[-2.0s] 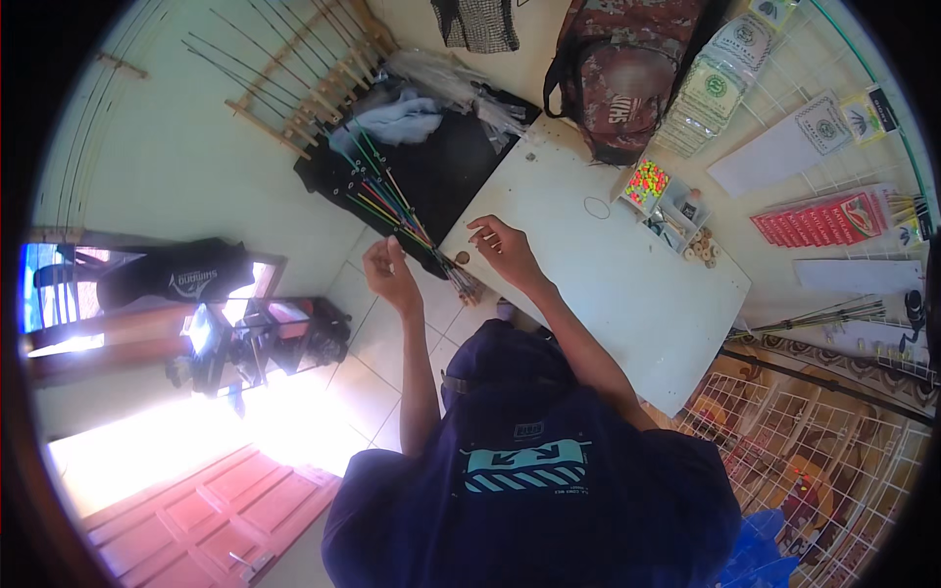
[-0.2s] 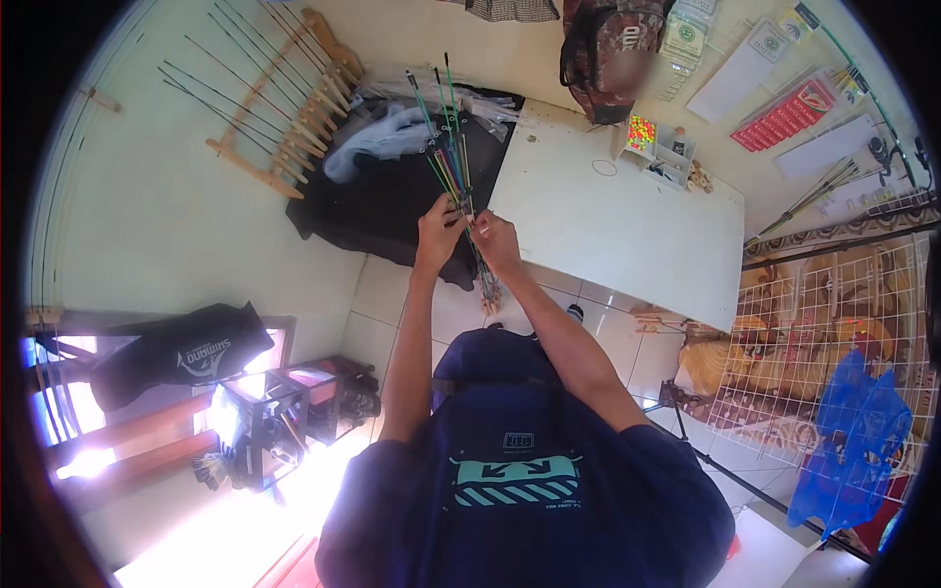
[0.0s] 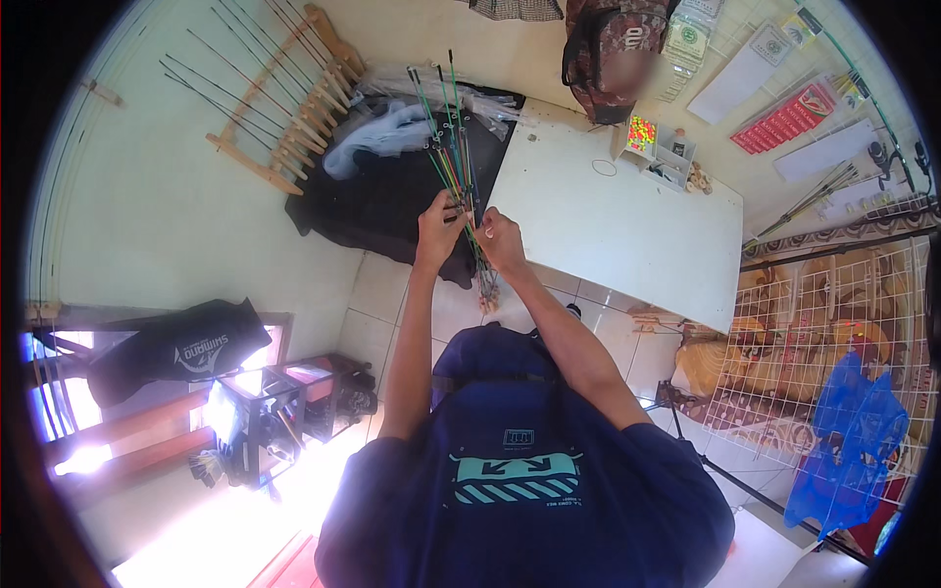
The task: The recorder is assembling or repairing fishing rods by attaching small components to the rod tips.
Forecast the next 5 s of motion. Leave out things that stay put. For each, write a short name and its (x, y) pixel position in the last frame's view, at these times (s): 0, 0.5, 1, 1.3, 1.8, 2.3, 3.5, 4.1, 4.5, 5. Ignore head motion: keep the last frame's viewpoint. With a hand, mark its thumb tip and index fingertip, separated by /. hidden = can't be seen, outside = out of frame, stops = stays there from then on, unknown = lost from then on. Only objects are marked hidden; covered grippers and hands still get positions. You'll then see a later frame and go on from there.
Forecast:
blue fishing rod with wooden handle: hidden (548, 204) (592, 188) (658, 173) (745, 191) (731, 148) (715, 84) (699, 86) (702, 88) (701, 76)
left hand: (470, 214)/(460, 192) (482, 229)/(446, 191) (556, 281)/(552, 250) (583, 304)/(584, 297) (595, 318)/(600, 310) (669, 242)/(677, 229) (665, 151)/(671, 145) (671, 149)/(669, 147) (674, 157)/(670, 155) (677, 163)/(674, 155)
right hand: (479, 228)/(486, 223) (534, 236)/(532, 234) (598, 175)/(589, 169) (691, 117)/(675, 100) (821, 108)/(810, 83) (741, 187)/(747, 153) (687, 139)/(690, 125) (665, 193)/(667, 183) (662, 214)/(664, 203) (660, 219)/(669, 206)

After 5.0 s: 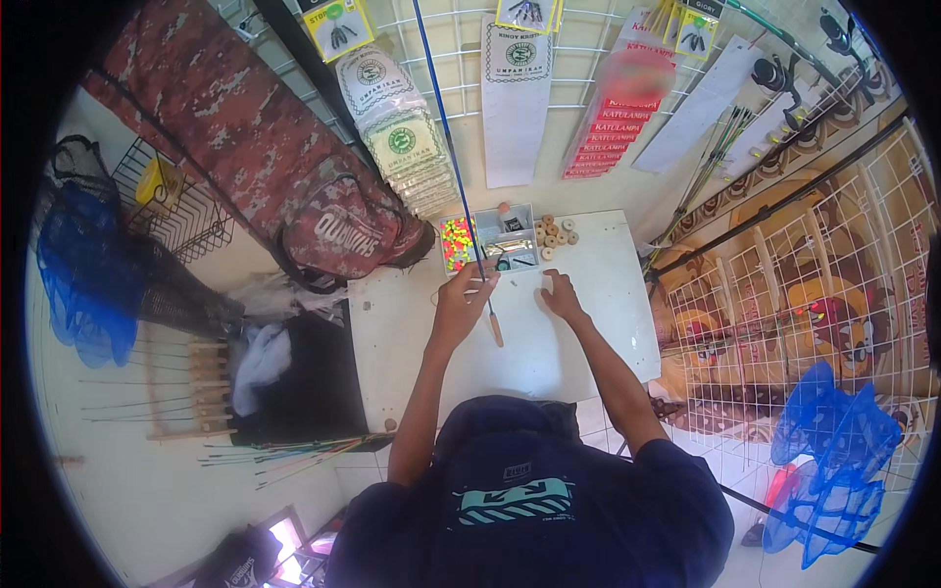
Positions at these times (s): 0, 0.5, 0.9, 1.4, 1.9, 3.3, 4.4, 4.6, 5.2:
blue fishing rod with wooden handle: (456, 169) (453, 160) (471, 273) stops
small wooden spool of fishing line: hidden hidden hidden (558, 243) (550, 283) (499, 363) (505, 377) (505, 379) (513, 380)
left hand: (495, 281)/(492, 266) (494, 297)/(482, 268) (484, 317)/(471, 291) (479, 331)/(468, 307) (481, 341)/(471, 323) (509, 374)/(503, 346) (516, 385)/(500, 338) (516, 387)/(503, 338) (518, 392)/(512, 343)
right hand: (539, 292)/(543, 271) (546, 265)/(550, 243) (562, 270)/(557, 246) (558, 263)/(550, 251) (546, 289)/(551, 270) (521, 364)/(524, 352) (523, 380)/(529, 377) (525, 384)/(532, 379) (527, 390)/(537, 379)

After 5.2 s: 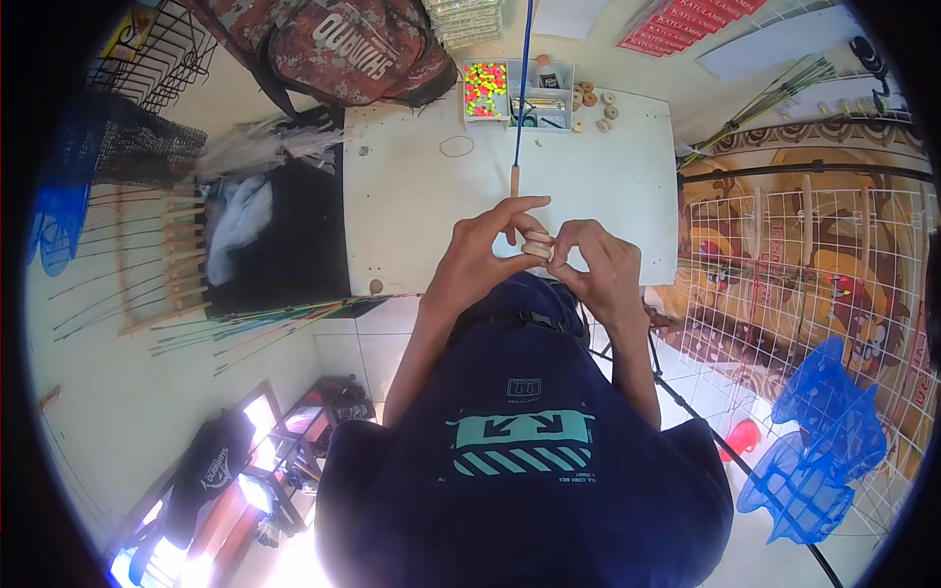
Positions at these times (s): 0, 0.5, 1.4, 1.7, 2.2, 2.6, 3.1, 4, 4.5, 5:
small wooden spool of fishing line: (538, 245) (543, 249) (538, 268) (532, 251) (509, 250) (503, 230) (509, 220) (463, 219) (515, 230) (477, 220)
small black rubber band: hidden hidden hidden (551, 233) (563, 235) (571, 195) (580, 175) stops
left hand: (542, 261)/(546, 199) (547, 265)/(553, 208) (539, 283)/(552, 224) (541, 269)/(541, 217) (516, 246)/(521, 232) (514, 245)/(500, 204) (517, 238)/(507, 209) (477, 235)/(458, 204) (518, 248)/(507, 213) (487, 240)/(472, 207)
right hand: (551, 260)/(567, 249) (556, 258)/(563, 239) (554, 253)/(555, 262) (549, 232)/(557, 244) (570, 217)/(566, 231) (566, 197)/(568, 193) (536, 229)/(526, 206) (735, 220)/(727, 202) (564, 221)/(564, 192) (657, 198)/(651, 197)

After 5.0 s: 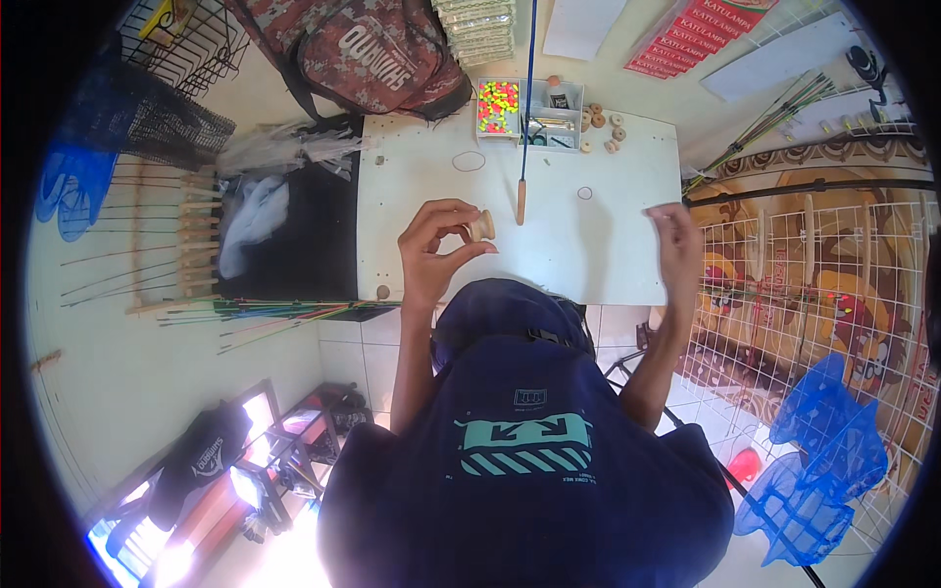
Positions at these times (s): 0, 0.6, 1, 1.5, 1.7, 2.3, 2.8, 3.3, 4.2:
small wooden spool of fishing line: (481, 226) (491, 221) (491, 233) (453, 218) (433, 219) (432, 250) stops
left hand: (490, 247)/(477, 215) (498, 244)/(488, 214) (501, 258)/(491, 225) (464, 240)/(449, 211) (449, 238)/(430, 210) (441, 258)/(431, 241) (487, 221)/(479, 192) (542, 223)/(546, 215) (468, 193)/(464, 194)
right hand: (656, 214)/(651, 213) (611, 205)/(612, 181) (540, 236)/(536, 234) (703, 213)/(705, 213) (768, 244)/(769, 248) (679, 185)/(661, 172) (652, 179)/(585, 152) (642, 182)/(570, 159) (578, 225)/(580, 229)

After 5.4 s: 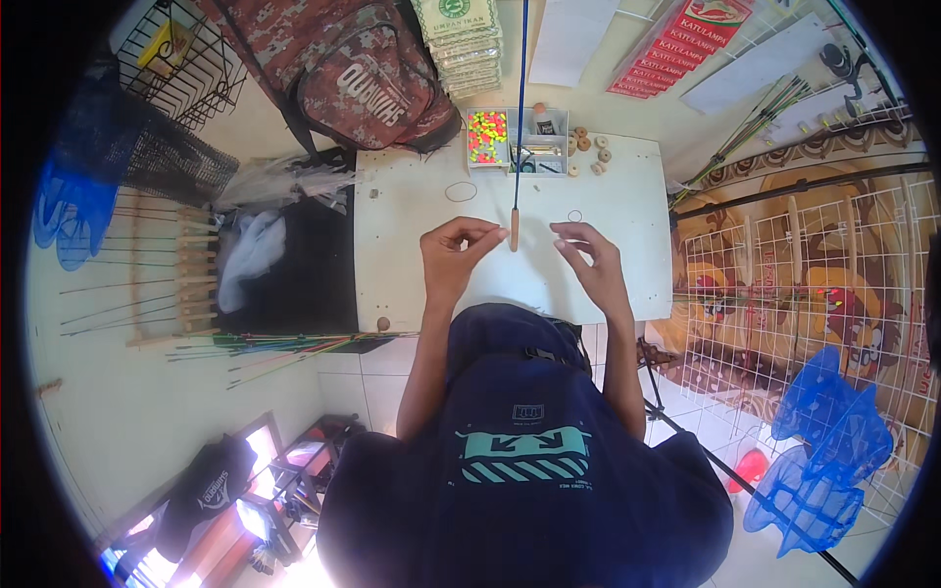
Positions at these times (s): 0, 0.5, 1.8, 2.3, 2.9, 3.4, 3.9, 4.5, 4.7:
left hand: (497, 232)/(491, 226) (517, 257)/(514, 254) (513, 250)/(509, 247) (512, 249)/(507, 246) (506, 247)/(494, 223) (500, 250)/(487, 227) (498, 253)/(484, 231) (495, 244)/(485, 226) (493, 200)/(487, 192)
right hand: (559, 247)/(556, 234) (520, 251)/(519, 243) (526, 237)/(523, 229) (526, 235)/(520, 223) (535, 186)/(534, 178) (531, 173)/(523, 179) (526, 174)/(517, 180) (523, 168)/(517, 174) (523, 165)/(514, 172)

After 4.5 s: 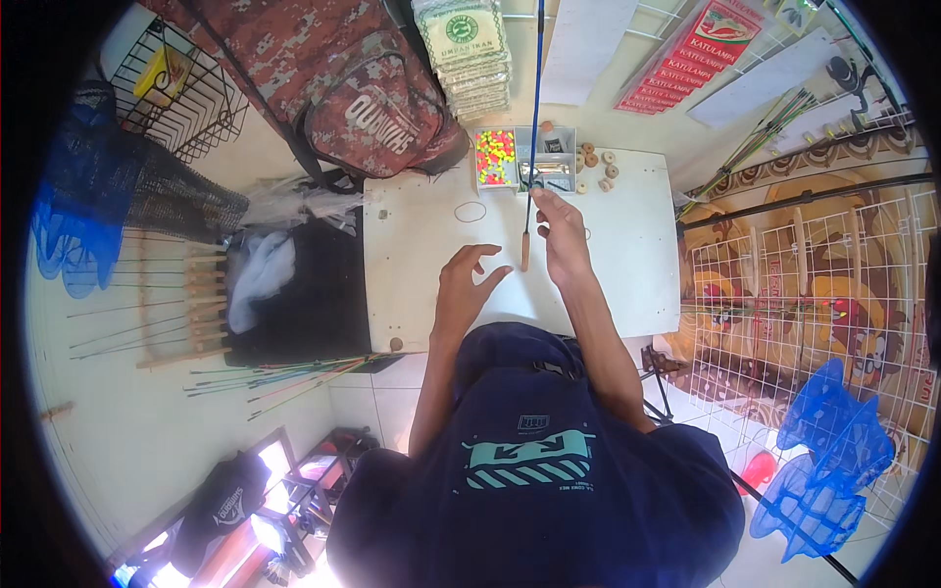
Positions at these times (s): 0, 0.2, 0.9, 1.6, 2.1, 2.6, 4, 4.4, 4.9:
blue fishing rod with wooden handle: (534, 135) (534, 135) (534, 135) (534, 135) (534, 135) (542, 73) (553, 71) (557, 66) (571, 68)
left hand: (508, 269)/(497, 252) (505, 227)/(499, 218) (533, 178)/(518, 169) (537, 166)/(517, 148) (537, 124)/(518, 100) (530, 77)/(529, 62) (542, 85)/(538, 68) (544, 84)/(541, 70) (553, 90)/(552, 72)
right hand: (534, 194)/(528, 199) (535, 192)/(526, 198) (533, 188)/(521, 191) (539, 180)/(546, 166) (548, 133)/(552, 125) (553, 63)/(552, 63) (561, 55)/(556, 53) (562, 47)/(555, 45) (572, 52)/(576, 50)

